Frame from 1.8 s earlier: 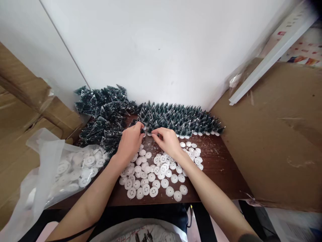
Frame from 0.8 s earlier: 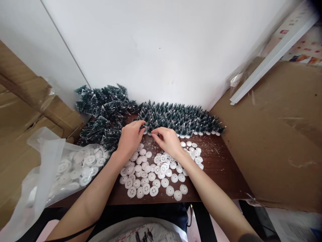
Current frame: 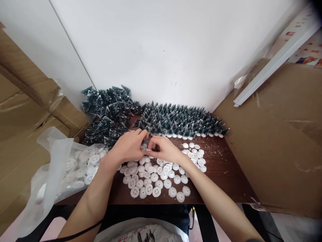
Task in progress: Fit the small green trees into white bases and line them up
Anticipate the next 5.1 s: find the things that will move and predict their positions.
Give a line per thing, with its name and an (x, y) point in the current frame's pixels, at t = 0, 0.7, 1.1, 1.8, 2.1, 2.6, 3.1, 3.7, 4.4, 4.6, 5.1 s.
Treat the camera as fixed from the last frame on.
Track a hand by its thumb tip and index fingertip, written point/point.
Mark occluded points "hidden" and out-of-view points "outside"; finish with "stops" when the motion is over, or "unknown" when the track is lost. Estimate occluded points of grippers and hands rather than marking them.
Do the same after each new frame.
small green tree: (144, 143) (152, 126) (154, 124) (155, 126) (155, 125) (155, 126) (153, 126) (152, 125) (157, 126) (159, 126) (161, 130)
round white base: (147, 151) (160, 126) (163, 125) (161, 126) (161, 127) (160, 127) (159, 127) (156, 130) (157, 134) (158, 133) (161, 135)
left hand: (139, 148)/(146, 141) (151, 125)/(151, 122) (149, 124)/(149, 119) (152, 128)/(155, 122) (151, 127)/(155, 123) (150, 128)/(156, 124) (151, 128)/(156, 124) (153, 130)/(155, 117) (156, 134)/(152, 115) (157, 132)/(155, 125) (161, 135)/(159, 131)
right hand: (147, 153)/(150, 153) (160, 128)/(162, 128) (163, 126)/(166, 130) (161, 127)/(165, 131) (161, 128)/(163, 130) (161, 127)/(163, 129) (157, 131)/(159, 131) (155, 134)/(159, 125) (155, 137)/(157, 118) (156, 136)/(157, 118) (159, 137)/(157, 123)

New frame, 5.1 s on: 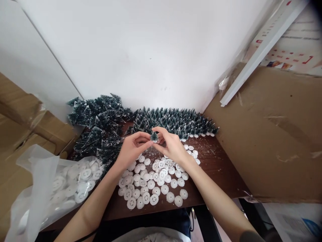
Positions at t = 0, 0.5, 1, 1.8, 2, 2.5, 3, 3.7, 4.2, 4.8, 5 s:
small green tree: (154, 136) (198, 132) (195, 134) (192, 134) (191, 134) (190, 134) (190, 134) hidden hidden hidden hidden
round white base: (154, 141) (196, 137) (193, 140) (190, 140) (189, 140) (190, 140) (190, 140) hidden hidden hidden hidden
round white base: hidden hidden hidden hidden hidden hidden hidden (190, 148) (180, 148) (169, 144) (168, 144)
left hand: (154, 142)/(152, 138) (149, 137)/(150, 134) (150, 139)/(153, 137) (151, 140)/(154, 137) (153, 142)/(155, 139) (154, 146)/(158, 147) (155, 149)/(160, 150) (150, 146)/(156, 145) (121, 140)/(122, 132) (117, 133)/(123, 125) (119, 128)/(125, 118)
right hand: (153, 144)/(149, 131) (196, 138)/(199, 127) (194, 139)/(194, 132) (192, 139)/(196, 132) (191, 139)/(194, 132) (195, 141)/(198, 135) (193, 142)/(191, 142) (189, 149)/(188, 148) (180, 151)/(178, 150) (170, 141)/(167, 139) (169, 141)/(166, 138)

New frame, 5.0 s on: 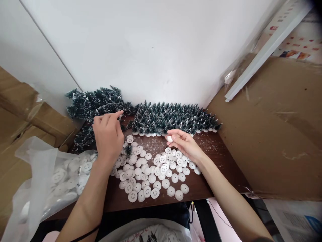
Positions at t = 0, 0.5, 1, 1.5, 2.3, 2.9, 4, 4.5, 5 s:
small green tree: (122, 125) (157, 132) (159, 135) (161, 143) (161, 138) (160, 141) (166, 142) (165, 142) (172, 135)
round white base: (170, 138) (168, 138) (168, 138) (168, 141) (171, 137) (169, 139) (167, 147) (165, 147) (170, 139)
left hand: (119, 121)/(125, 111) (154, 133)/(152, 129) (156, 134)/(155, 128) (162, 147)/(163, 143) (161, 142)/(163, 144) (159, 144)/(163, 138) (164, 144)/(164, 142) (163, 143)/(164, 144) (163, 142)/(164, 139)
right hand: (171, 136)/(167, 133) (170, 138)/(167, 133) (170, 138)/(168, 133) (169, 140)/(166, 136) (173, 137)/(171, 133) (171, 138)/(170, 135) (163, 150)/(162, 131) (165, 150)/(161, 137) (171, 143)/(170, 128)

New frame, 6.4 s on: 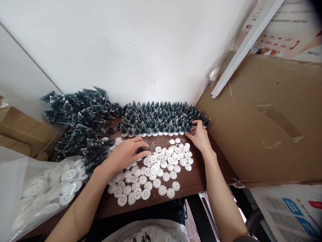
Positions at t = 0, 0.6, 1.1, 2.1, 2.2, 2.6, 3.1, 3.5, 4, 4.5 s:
right hand: (187, 134)/(191, 124) (187, 127)/(187, 125) (187, 131)/(187, 127) (188, 128)/(190, 129) stops

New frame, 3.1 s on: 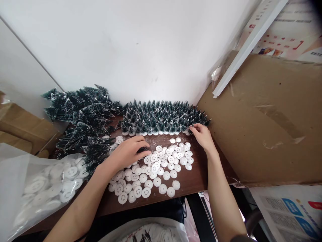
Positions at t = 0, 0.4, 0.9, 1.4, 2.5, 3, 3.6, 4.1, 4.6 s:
small green tree: (142, 149) (143, 149) (143, 150) (143, 150) (143, 150) (144, 152) (144, 153) (140, 142) (143, 144)
left hand: (152, 151)/(150, 148) (152, 151)/(150, 148) (151, 151)/(150, 149) (151, 151)/(150, 148) (152, 153)/(151, 149) (151, 155)/(152, 151) (147, 158)/(151, 152) (148, 140)/(151, 135) (153, 144)/(147, 140)
right hand: (190, 127)/(191, 129) (190, 126)/(191, 129) (192, 127)/(192, 128) (190, 128)/(191, 129) (207, 119)/(206, 117) (208, 127)/(216, 125) (183, 129)/(183, 126) (157, 153)/(155, 153) (157, 150)/(154, 141)

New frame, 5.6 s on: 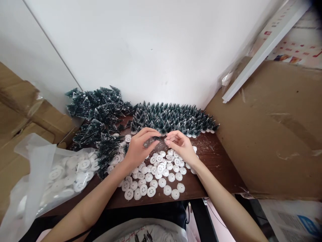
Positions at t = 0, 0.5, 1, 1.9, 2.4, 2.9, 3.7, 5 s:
right hand: (166, 142)/(168, 137) (167, 140)/(168, 136) (167, 142)/(167, 137) (172, 137)/(170, 133) (171, 136)/(169, 131) (168, 142)/(165, 135) stops

